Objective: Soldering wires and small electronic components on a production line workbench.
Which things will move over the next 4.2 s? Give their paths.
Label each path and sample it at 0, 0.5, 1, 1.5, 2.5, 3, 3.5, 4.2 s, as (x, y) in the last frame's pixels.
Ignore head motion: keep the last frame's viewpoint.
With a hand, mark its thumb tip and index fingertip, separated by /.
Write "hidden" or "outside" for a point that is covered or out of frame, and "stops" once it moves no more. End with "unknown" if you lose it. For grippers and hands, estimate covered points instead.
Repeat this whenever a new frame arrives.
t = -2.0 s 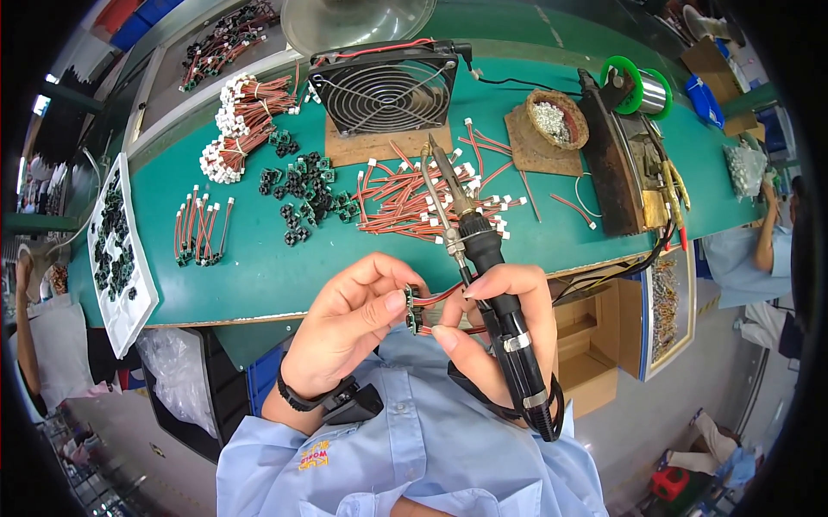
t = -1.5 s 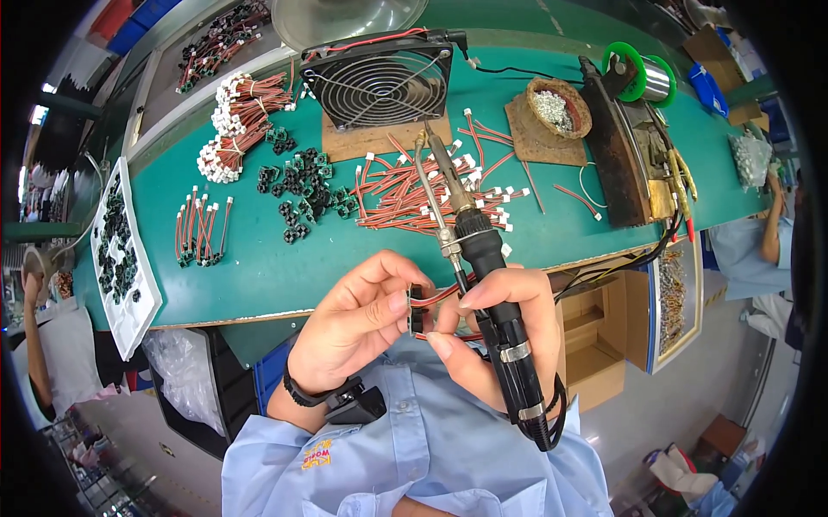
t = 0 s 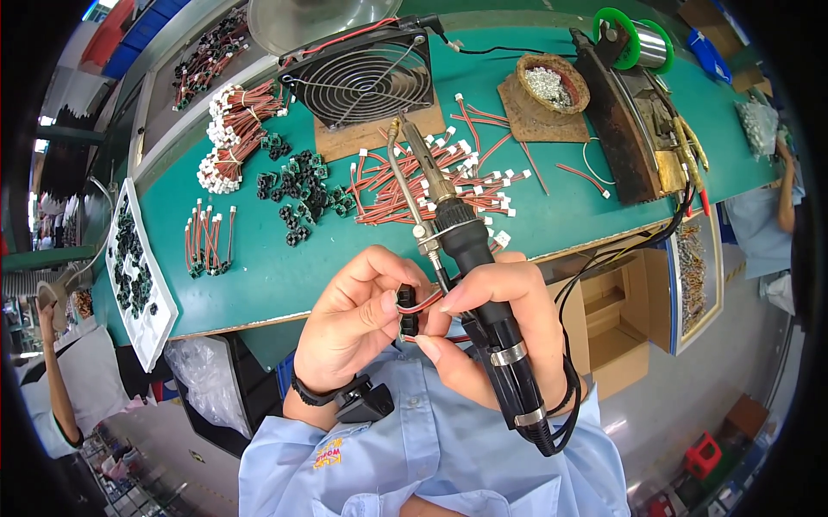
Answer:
black soldering iron with solder feed tube: (481, 287) (481, 285) (493, 277) (545, 262) (482, 345) (483, 344) (483, 348) (588, 203)
small green circuit board with red lead: (408, 311) (411, 313) (399, 305) (375, 281) (355, 255) (357, 256) (352, 259) (287, 257)
red wire with white connector: (455, 339) (457, 337) (457, 326) (436, 268) (393, 233) (395, 231) (391, 235) (334, 216)
left hand: (382, 301)/(406, 282) (386, 303)/(407, 283) (391, 302)/(401, 283) (367, 279)/(372, 273) (356, 265)/(352, 252) (359, 266)/(353, 256) (355, 267)/(349, 256) (269, 271)/(275, 250)
right hand: (430, 337)/(457, 299) (432, 341)/(459, 298) (436, 331)/(464, 287) (468, 321)/(509, 269) (471, 377)/(480, 348) (471, 378)/(483, 350) (471, 385)/(482, 358) (562, 190)/(579, 157)

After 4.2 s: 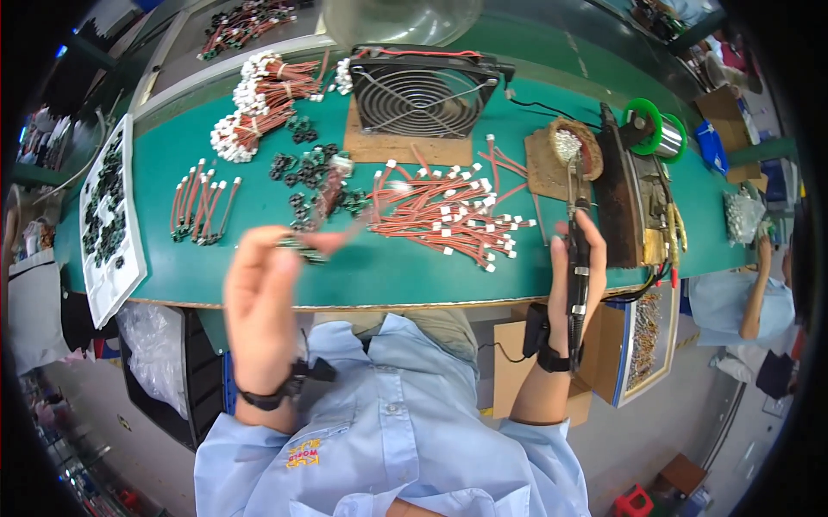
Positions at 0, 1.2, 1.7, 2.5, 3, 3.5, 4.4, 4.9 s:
black soldering iron with solder feed tube: (578, 258) (563, 264) (502, 297) (510, 279) (496, 294) (493, 300) (490, 306) (487, 305)
small green circuit board with red lead: (303, 248) (198, 236) stops
red wire with white connector: (362, 220) (212, 215) stops
small green circuit board: (302, 227) (302, 227) (302, 227) (327, 247) (416, 335) (412, 341) (414, 341) (416, 347)
red wire with white connector: hidden (508, 264) (453, 317) (488, 323) (461, 343) (452, 349) (455, 350) (459, 349)
left hand: (280, 258)/(289, 237) (373, 274)/(368, 245) (431, 324)/(432, 311) (334, 271)/(320, 257) (396, 322)/(422, 315) (391, 320)/(421, 319) (390, 318)/(420, 317) (397, 334)/(417, 323)
right hand: (558, 243)/(580, 218) (508, 268)/(548, 256) (457, 321)/(486, 307) (451, 319)/(499, 286) (434, 346)/(488, 298) (424, 356)/(468, 309) (427, 357)/(465, 314) (428, 356)/(473, 309)

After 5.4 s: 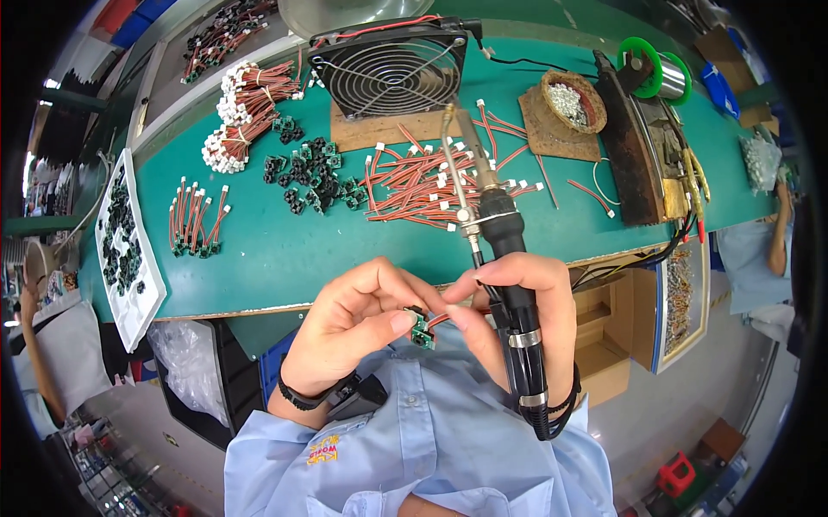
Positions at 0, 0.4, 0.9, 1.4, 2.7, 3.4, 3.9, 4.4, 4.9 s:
black soldering iron with solder feed tube: (510, 269) (495, 334) (475, 350) hidden (488, 344) (503, 223) (530, 231) (494, 258) (499, 259)
small green circuit board: (419, 328) (362, 271) (358, 269) (360, 269) (359, 264) (293, 270) (356, 273) (378, 283) (402, 294)
red wire with white connector: (448, 315) (398, 238) (402, 231) (404, 231) (400, 230) (325, 225) (387, 243) (414, 253) (442, 264)
red wire with white connector: hidden hidden hidden hidden hidden (465, 215) (474, 237) (447, 289) (459, 308)
left hand: (408, 315)/(412, 307) (365, 265)/(359, 261) (368, 265)/(357, 259) (367, 264)/(367, 261) (360, 253)/(360, 256) (287, 271)/(291, 268) (361, 280)/(355, 262) (414, 304)/(418, 291) (396, 302)/(393, 269)
right hand: (445, 319)/(482, 266) (470, 379)/(502, 337) (462, 388)/(475, 359) unknown

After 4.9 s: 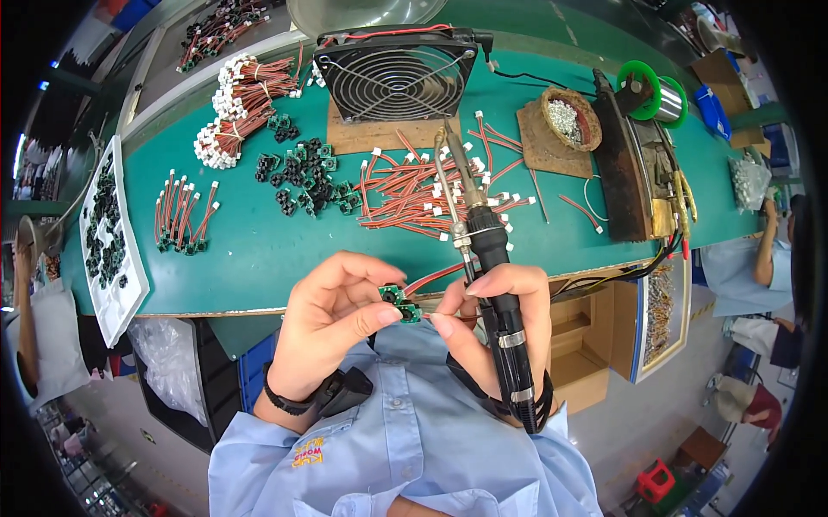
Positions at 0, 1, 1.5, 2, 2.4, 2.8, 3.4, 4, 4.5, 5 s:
black soldering iron with solder feed tube: (494, 271) (469, 280) (470, 280) (467, 280) (467, 278) (465, 280) (480, 272) (506, 324) (470, 341) (469, 340)
small green circuit board: (400, 304) (398, 309) (399, 310) (399, 310) (395, 309) (393, 308) (392, 314) (358, 243) (361, 243) (366, 244)
red wire with white connector: (437, 274) (427, 294) (427, 294) (427, 293) (426, 293) (437, 287) (421, 291) (373, 212) stops
red wire with white connector: (453, 318) (439, 334) (439, 333) (439, 332) (438, 328) (433, 330) (443, 318) (411, 224) stops
left hand: (390, 310)/(388, 277) (378, 301)/(401, 282) (381, 303)/(404, 284) (378, 304)/(400, 282) (382, 303)/(395, 275) (375, 302)/(399, 278) (382, 312)/(389, 291) (354, 241)/(351, 237) (361, 245)/(349, 240) (365, 244)/(354, 239)
right hand: (435, 321)/(478, 282) (415, 345)/(442, 302) (417, 340)/(450, 305) (415, 338)/(445, 302) (421, 337)/(444, 295) (422, 340)/(436, 306) (429, 324)/(449, 288) (466, 378)/(510, 326) (456, 378)/(469, 350) (457, 377)/(469, 346)

